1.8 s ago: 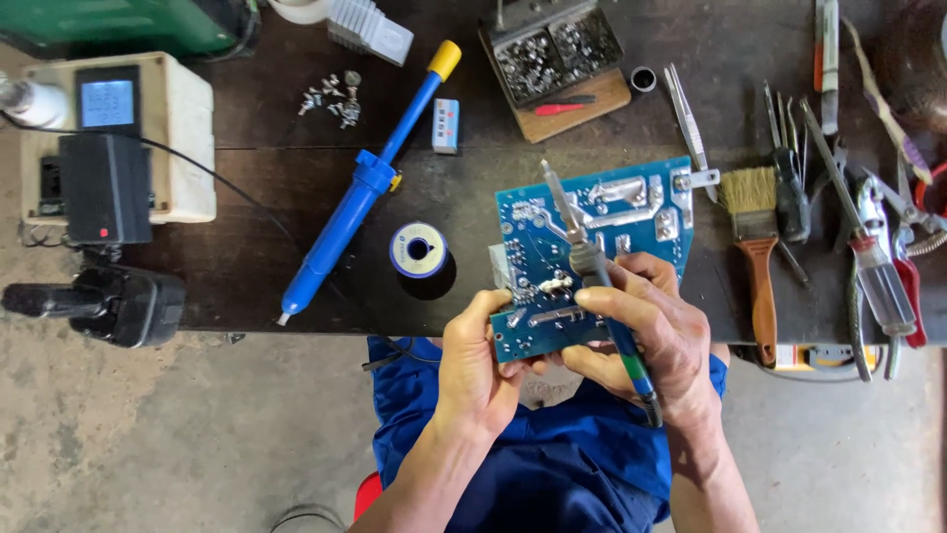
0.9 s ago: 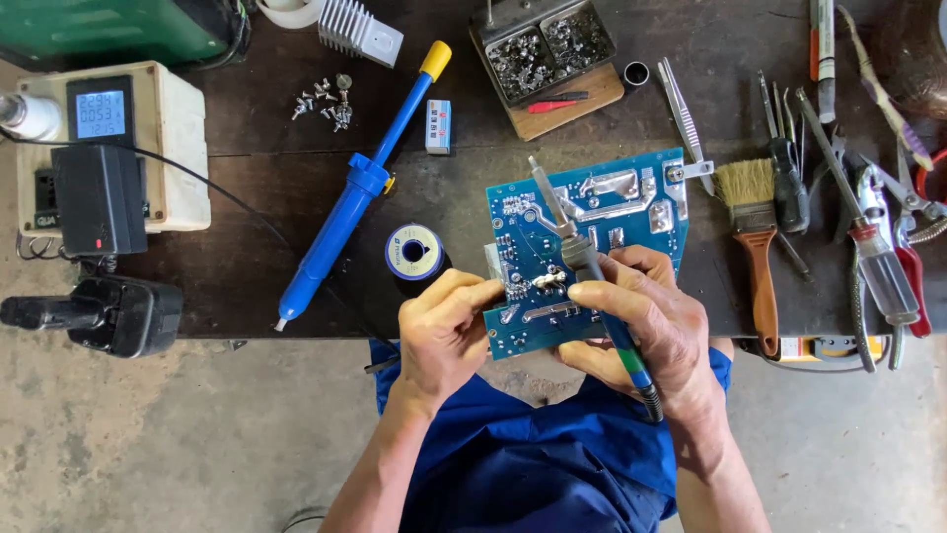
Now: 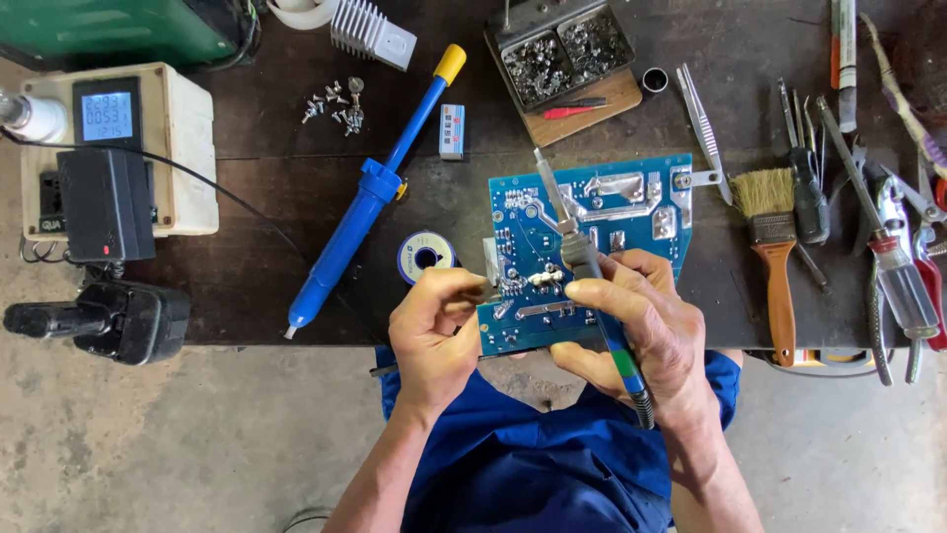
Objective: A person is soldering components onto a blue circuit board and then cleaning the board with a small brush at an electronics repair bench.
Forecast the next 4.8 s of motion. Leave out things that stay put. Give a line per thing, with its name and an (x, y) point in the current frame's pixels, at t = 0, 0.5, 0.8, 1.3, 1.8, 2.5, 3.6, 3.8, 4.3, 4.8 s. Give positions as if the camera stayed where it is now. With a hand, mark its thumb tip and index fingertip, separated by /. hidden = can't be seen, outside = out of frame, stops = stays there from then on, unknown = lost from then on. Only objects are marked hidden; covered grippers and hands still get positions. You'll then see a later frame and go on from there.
blue circuit board: (587, 250) (584, 249) (584, 248) (584, 247) (578, 238) (577, 237) (576, 239) (573, 237) stops
soldering iron with blue and green handle: (598, 293) (593, 291) (590, 290) (587, 287) (582, 277) (583, 277) (655, 313) (665, 311) (664, 300) (659, 297)
left hand: (489, 294)/(489, 278) (495, 290)/(492, 284) (494, 285)/(491, 279) (506, 286)/(491, 272) (509, 291)/(495, 279) (501, 286)/(498, 274) (481, 287)/(487, 269) (476, 286)/(485, 265) (495, 280)/(480, 262) (489, 277)/(482, 259)
right hand: (552, 340)/(575, 290) (548, 340)/(571, 286) (547, 337)/(569, 286) (539, 333)/(564, 280) (538, 322)/(561, 267) (536, 330)/(566, 266) (632, 320)/(642, 299) (624, 296)/(641, 302) (630, 272)/(643, 291) (622, 273)/(637, 287)

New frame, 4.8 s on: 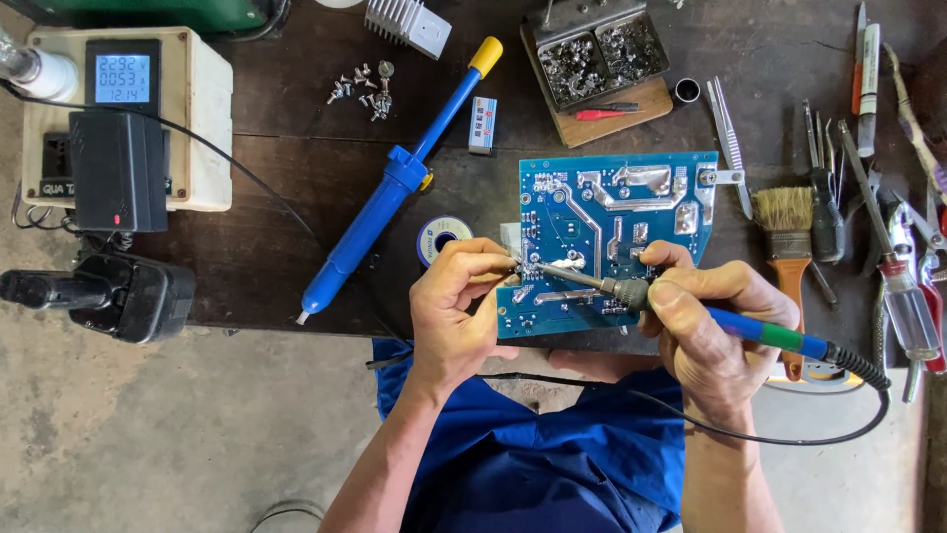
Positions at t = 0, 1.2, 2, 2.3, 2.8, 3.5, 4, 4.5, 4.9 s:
soldering iron with blue and green handle: (698, 314) (706, 297) (676, 287) (663, 287) (639, 273) (630, 271) (629, 271) (632, 268) (636, 266)
left hand: (516, 282)/(512, 263) (514, 283)/(512, 267) (519, 287)/(516, 278) (512, 269)/(507, 261) (506, 279)/(504, 256) (506, 270)/(487, 248) (504, 281)/(484, 273) (507, 281)/(492, 279) (511, 279)/(494, 272)
right hand: (662, 287)/(674, 303) (674, 278)/(677, 280) (675, 322)/(652, 284) (645, 321)/(631, 277) (567, 340)/(609, 269) (563, 332)/(613, 261) (563, 327)/(610, 260) (565, 325)/(614, 256) (567, 326)/(620, 257)

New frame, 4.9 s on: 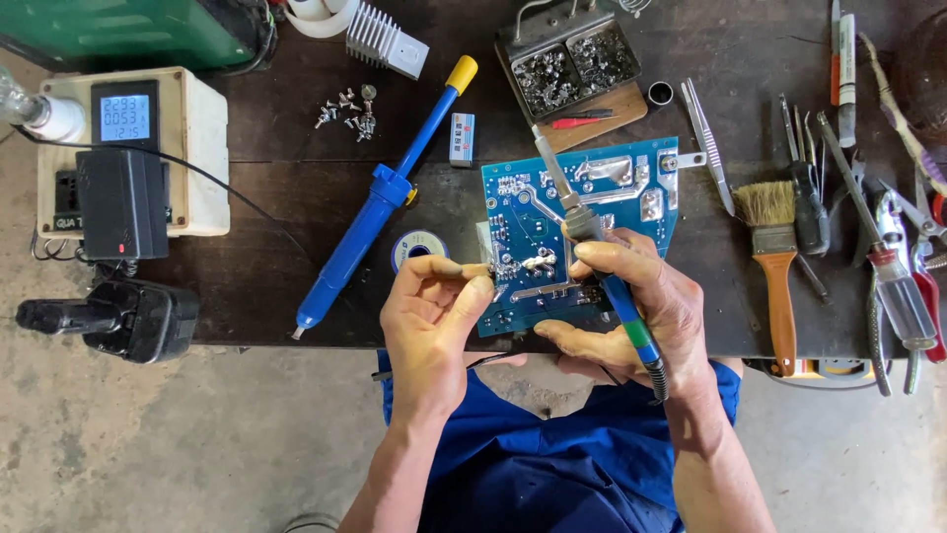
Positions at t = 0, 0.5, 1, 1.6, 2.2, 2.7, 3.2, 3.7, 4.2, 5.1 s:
soldering iron with blue and green handle: (604, 264) (602, 265) (618, 294) (659, 317) (656, 309) (649, 313) (656, 308) (662, 301) (669, 301) (659, 312)
left hand: (484, 283)/(467, 277) (483, 289)/(491, 269) (477, 286)/(489, 275) (512, 296)/(483, 262) (508, 290)/(482, 257) (505, 286)/(482, 260) (492, 280)/(487, 264) (498, 283)/(488, 265) (496, 280)/(480, 264) (494, 279)/(485, 277)
right hand: (543, 326)/(586, 256) (542, 325)/(582, 254) (607, 341)/(591, 299) (599, 316)/(619, 298) (598, 298)/(616, 295) (592, 298)/(618, 299) (606, 300)/(625, 293) (611, 289)/(626, 283) (622, 284)/(635, 283) (597, 307)/(618, 301)

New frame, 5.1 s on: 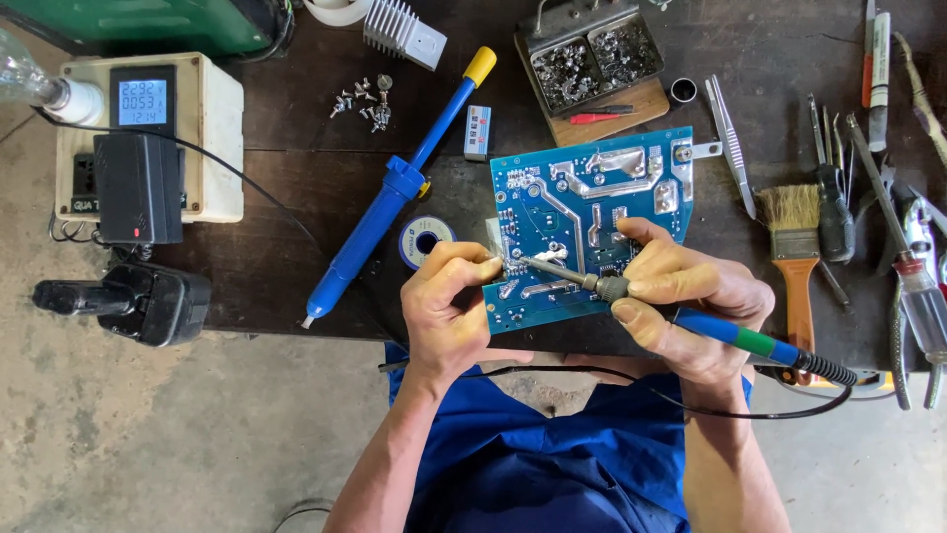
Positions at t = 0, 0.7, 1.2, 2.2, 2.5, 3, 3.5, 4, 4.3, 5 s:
left hand: (508, 275)/(500, 274) (496, 273)/(499, 261) (513, 281)/(505, 267) (503, 286)/(480, 258) (512, 288)/(484, 258) (521, 292)/(480, 253) (493, 282)/(488, 266) (517, 283)/(494, 255) (543, 319)/(483, 282) (527, 296)/(488, 260)
right hand: (614, 309)/(637, 303) (602, 315)/(625, 315) (612, 316)/(634, 315) (607, 317)/(628, 314) (605, 312)/(627, 311) (593, 310)/(621, 314) (602, 313)/(628, 314) (638, 306)/(647, 296) (631, 306)/(648, 298) (620, 303)/(640, 301)

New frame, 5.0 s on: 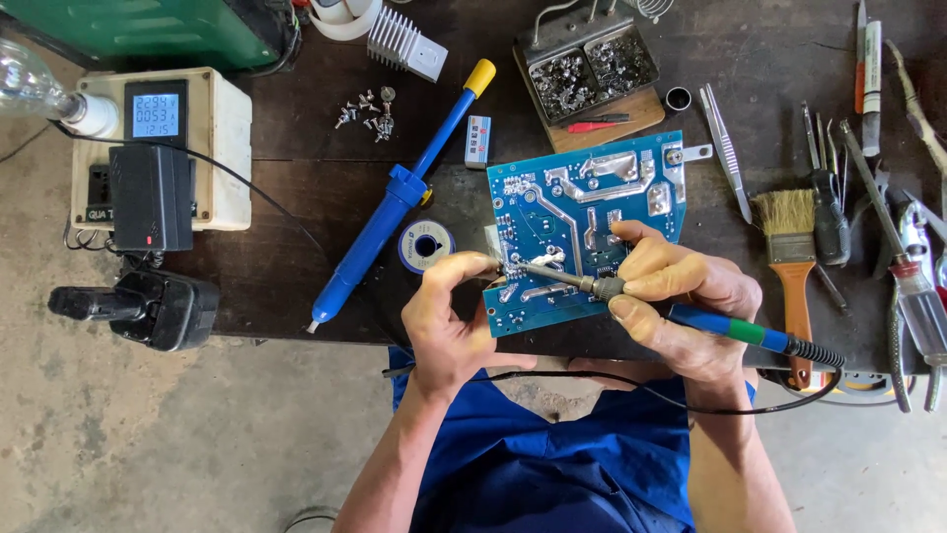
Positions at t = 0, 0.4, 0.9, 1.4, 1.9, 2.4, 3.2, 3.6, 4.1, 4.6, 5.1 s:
soldering iron with blue and green handle: (673, 312) (667, 315) (665, 318) (664, 324) (662, 326) (687, 315) (777, 430) (688, 447) (675, 454) (691, 457) (707, 447)
left hand: (523, 298)/(484, 263) (535, 319)/(479, 264) (537, 327)/(471, 280) (500, 300)/(471, 287) (483, 301)/(470, 289) (484, 296)/(479, 274) (458, 316)/(458, 305) (476, 326)/(465, 300) (455, 320)/(447, 295) (469, 314)/(472, 294) (436, 263)/(427, 253)
right hand: (611, 304)/(629, 301) (606, 313)/(631, 311) (602, 315)/(626, 313) (603, 321)/(622, 319) (598, 320)/(615, 329) (630, 309)/(653, 311) (782, 440)/(781, 420) (671, 452)/(674, 433) (658, 454)/(667, 436) (674, 474)/(684, 444) (696, 465)/(704, 436)

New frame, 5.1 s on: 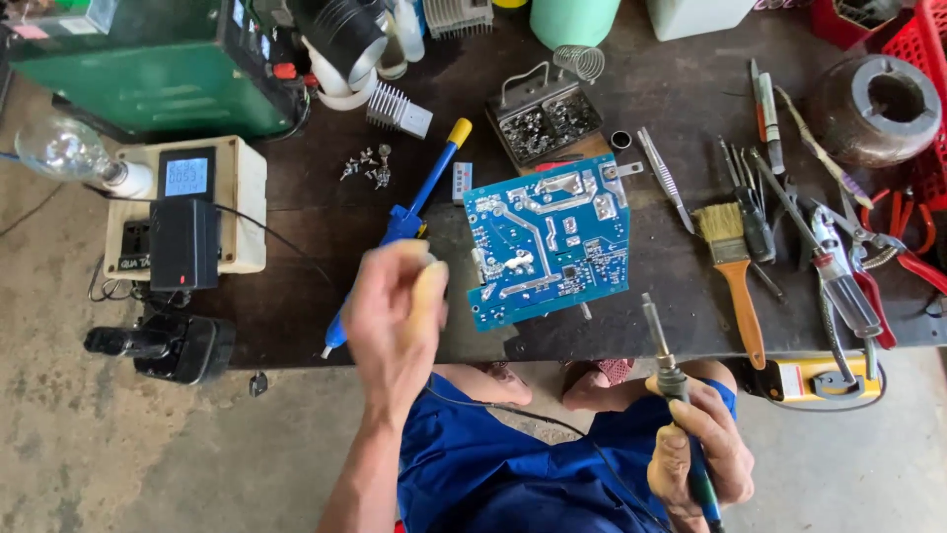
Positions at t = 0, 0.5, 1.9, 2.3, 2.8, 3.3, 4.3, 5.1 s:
blue circuit board: (547, 241) (547, 241) (547, 241) (547, 241) (547, 241) (547, 241) (538, 253) (610, 227)
soldering iron with blue and green handle: (684, 422) (703, 211) (616, 93) stops
blue desoldering pump with yellow cap: (402, 225) (402, 225) (361, 212) (505, 250) (730, 335) (714, 214) (725, 233) (725, 233)
left hand: (440, 271)/(433, 263) (435, 464)/(435, 432) (174, 201)/(189, 168) (153, 114)/(173, 110) (267, 161)/(291, 147) (378, 191)/(372, 179) (509, 319)/(479, 253) (612, 302)/(569, 240)
right hand: (672, 430)/(677, 407) (646, 149)/(641, 201) (340, 221)/(338, 236) (427, 255)/(410, 248) (675, 294)/(722, 275) (691, 193)/(723, 158) (863, 264)/(868, 252) outside

